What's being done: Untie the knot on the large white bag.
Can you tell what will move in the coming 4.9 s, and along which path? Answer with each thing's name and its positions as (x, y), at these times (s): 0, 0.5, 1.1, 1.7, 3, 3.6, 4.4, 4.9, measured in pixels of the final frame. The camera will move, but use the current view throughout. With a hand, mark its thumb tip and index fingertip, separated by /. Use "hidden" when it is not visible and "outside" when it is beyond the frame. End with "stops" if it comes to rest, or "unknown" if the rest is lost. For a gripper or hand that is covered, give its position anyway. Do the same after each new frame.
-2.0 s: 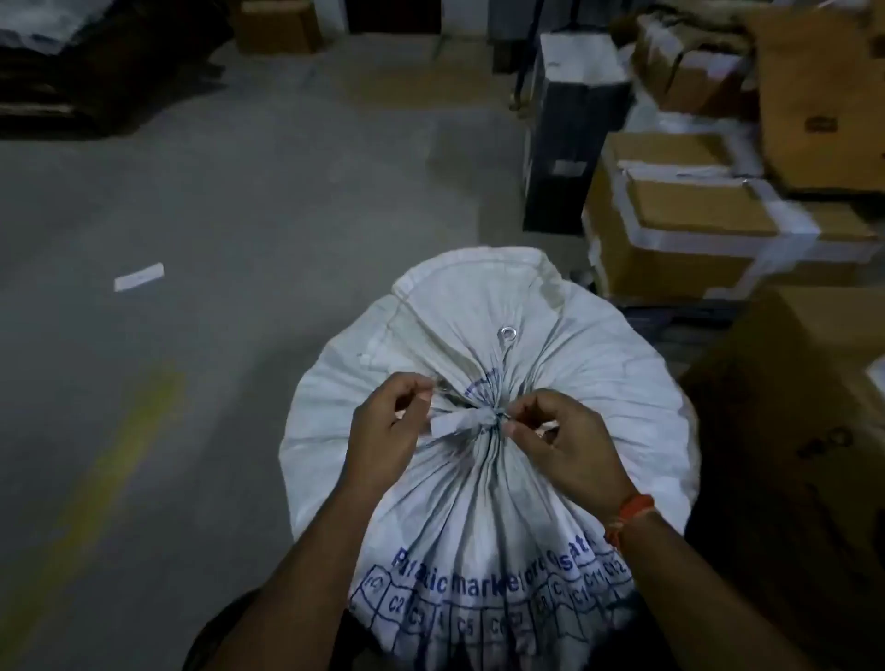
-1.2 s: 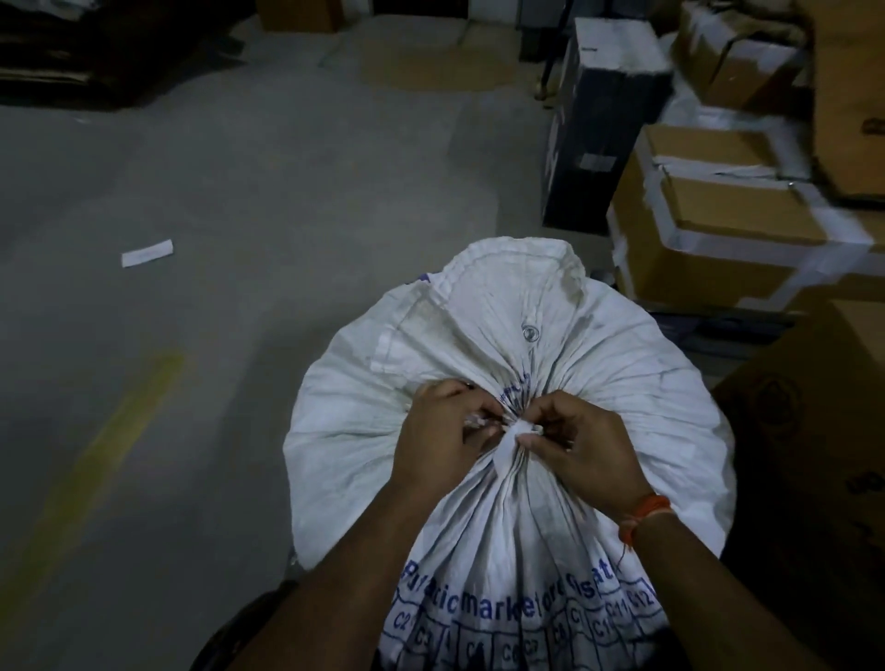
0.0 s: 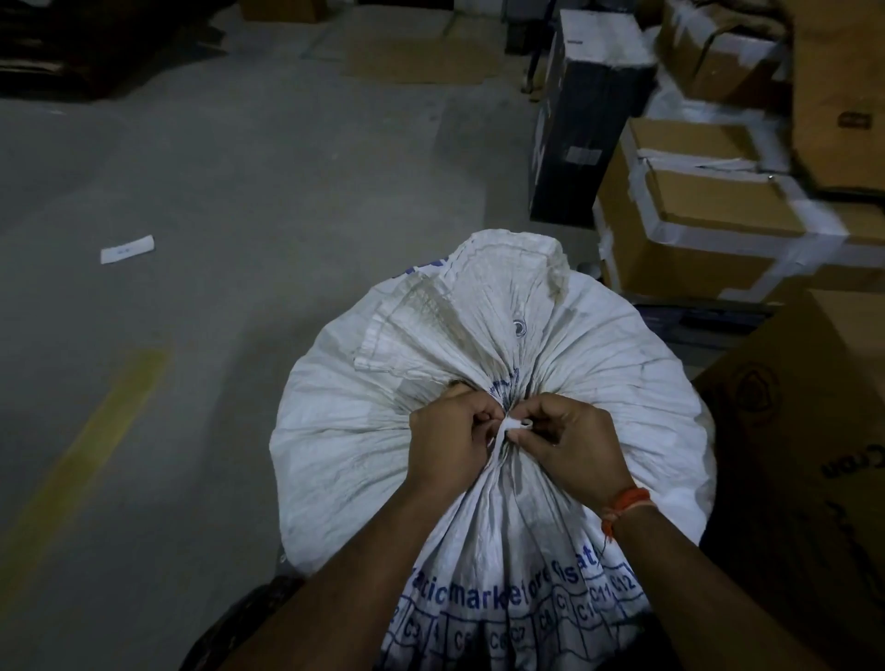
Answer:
left hand: (487, 424)/(505, 418) (482, 424)/(500, 419) (482, 422)/(499, 416) (476, 423)/(487, 418) (491, 426)/(491, 423) stops

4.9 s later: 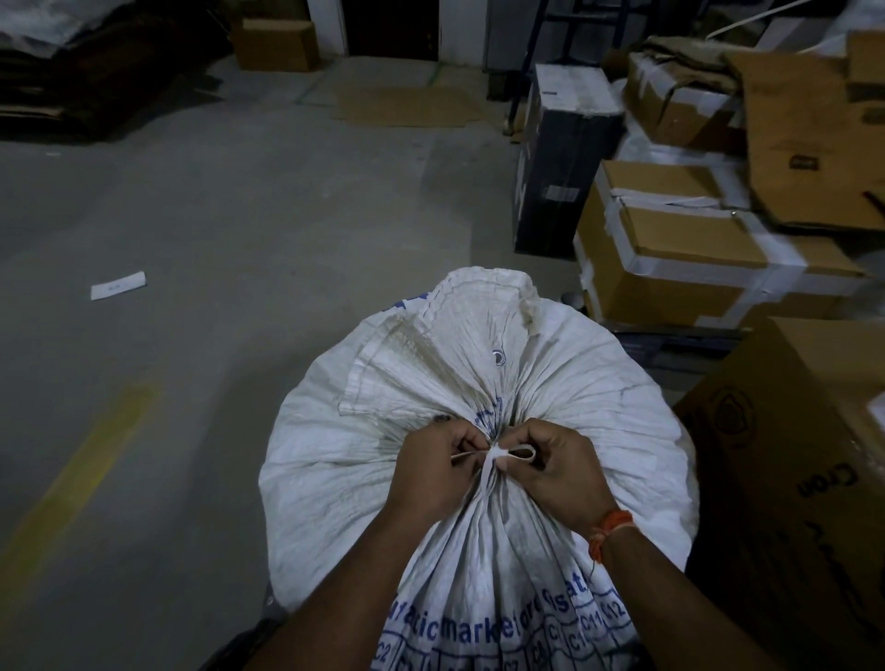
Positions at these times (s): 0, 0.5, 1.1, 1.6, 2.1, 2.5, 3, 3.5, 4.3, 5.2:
left hand: (478, 455)/(486, 451) (476, 456)/(487, 452) (475, 456)/(481, 452) (473, 456)/(474, 453) (477, 457)/(479, 452) (476, 454)/(482, 453) (488, 457)/(481, 449) (479, 460)/(481, 455) (498, 466)/(498, 460) (484, 468)/(491, 469)
right hand: (499, 461)/(504, 451) (499, 461)/(504, 451) (499, 461)/(503, 452) (498, 461)/(503, 451) (498, 459)/(502, 452) (497, 459)/(502, 452) (502, 464)/(513, 461) (518, 477)/(526, 474) (516, 468)/(519, 468) (514, 465)/(518, 465)

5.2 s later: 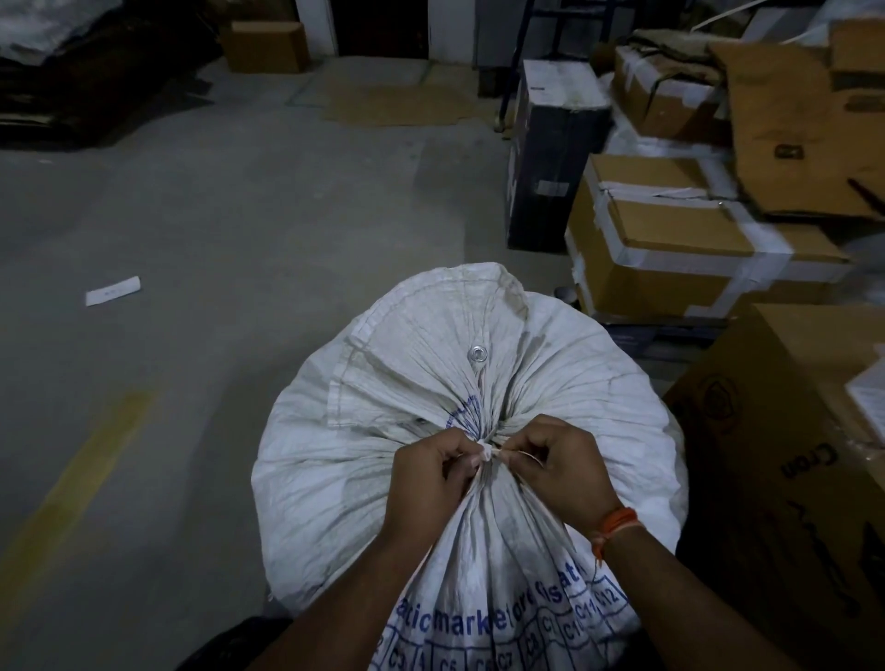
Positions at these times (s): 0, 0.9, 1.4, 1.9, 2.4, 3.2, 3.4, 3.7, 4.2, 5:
right hand: (503, 454)/(507, 454) (494, 459)/(499, 460) (495, 461)/(501, 464) (498, 462)/(505, 466) (512, 462)/(517, 467) (497, 464)/(504, 467) (507, 461)/(511, 465) (499, 462)/(504, 463) (493, 457)/(493, 438) (505, 441)/(518, 436)

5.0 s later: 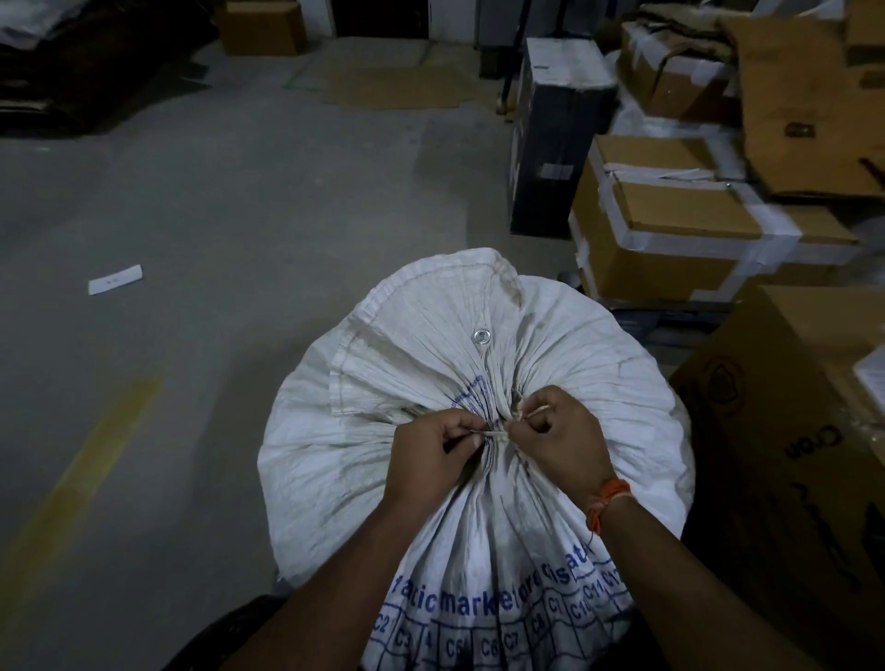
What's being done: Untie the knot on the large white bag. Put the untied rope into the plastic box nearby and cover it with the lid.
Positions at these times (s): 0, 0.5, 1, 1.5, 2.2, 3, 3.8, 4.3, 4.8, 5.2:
large white woven bag: (478, 466) (488, 476) (507, 489) outside stops
thin white tie rope: (501, 432) (571, 449) (884, 468) outside outside outside outside outside hidden hidden
left hand: (476, 438)/(483, 426) (514, 433)/(526, 419) (587, 416)/(615, 413) (845, 433)/(868, 429) outside outside outside outside outside outside
right hand: (510, 425)/(522, 419) (599, 457)/(610, 474) (824, 499)/(842, 525) outside outside outside outside outside outside outside

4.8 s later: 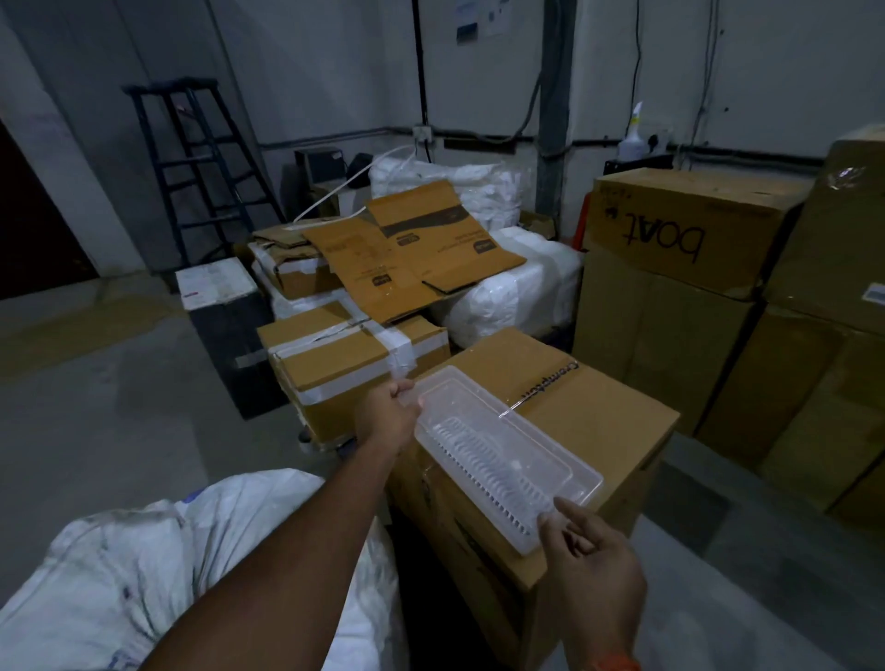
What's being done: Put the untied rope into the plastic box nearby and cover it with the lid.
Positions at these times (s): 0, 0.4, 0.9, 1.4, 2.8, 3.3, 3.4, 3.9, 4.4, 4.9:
clear plastic lid: (505, 450) (498, 462) (497, 463) (497, 463) (491, 460) (490, 462) (489, 462) (486, 463) (483, 451) (491, 423)
left hand: (422, 400)/(412, 384) (421, 409)/(413, 395) (410, 416)/(408, 404) (408, 419)/(413, 403) (452, 446)/(443, 431) (457, 452)/(445, 439) (456, 453)/(444, 439) (456, 456)/(443, 442) (443, 467)/(434, 451) (246, 585)/(241, 565)
right hand: (545, 506)/(555, 490) (526, 508)/(536, 495) (521, 521)/(526, 514) (527, 526)/(527, 520) (531, 511)/(540, 502) (517, 434)/(505, 427) (520, 434)/(505, 428) (520, 434)/(505, 428) (511, 440)/(505, 427) (314, 555)/(300, 544)

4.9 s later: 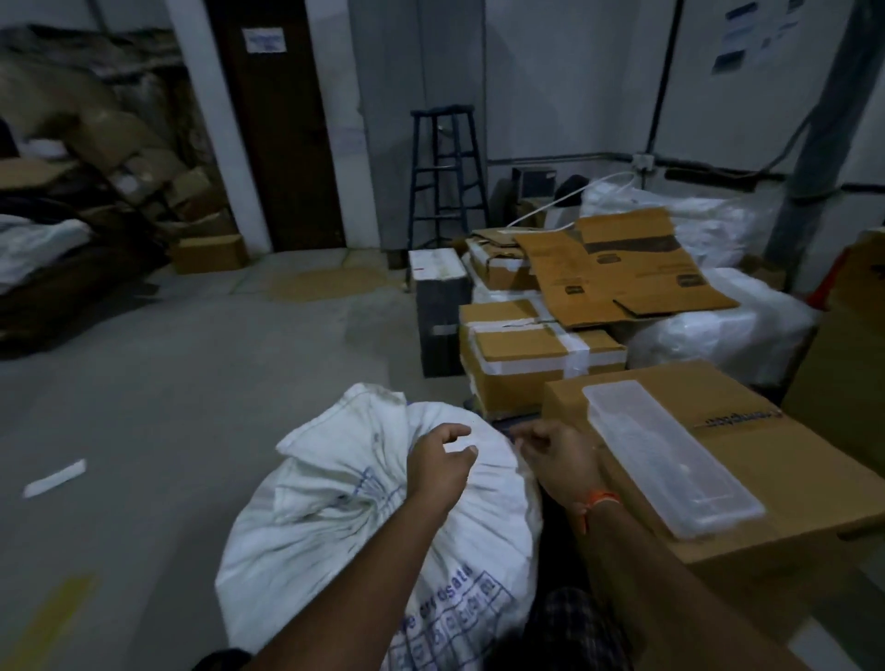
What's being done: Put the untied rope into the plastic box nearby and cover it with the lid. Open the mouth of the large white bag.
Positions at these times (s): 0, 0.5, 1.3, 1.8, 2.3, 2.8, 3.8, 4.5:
large white woven bag: (373, 540) (361, 512) (370, 497) (369, 497) (379, 490) (376, 468) (382, 495) (388, 557)
left hand: (474, 444)/(472, 431) (364, 461)/(366, 446) (331, 455)/(325, 440) (296, 410)/(287, 400) (325, 393)/(334, 397) (325, 401)/(315, 383) (347, 462)/(345, 448) (321, 592)/(317, 560)
right hand: (520, 444)/(511, 435) (399, 453)/(389, 448) (375, 443)/(371, 437) (399, 464)/(411, 456) (408, 462)/(422, 448) (418, 428)/(426, 422) (438, 439)/(441, 424) (465, 545)/(457, 520)

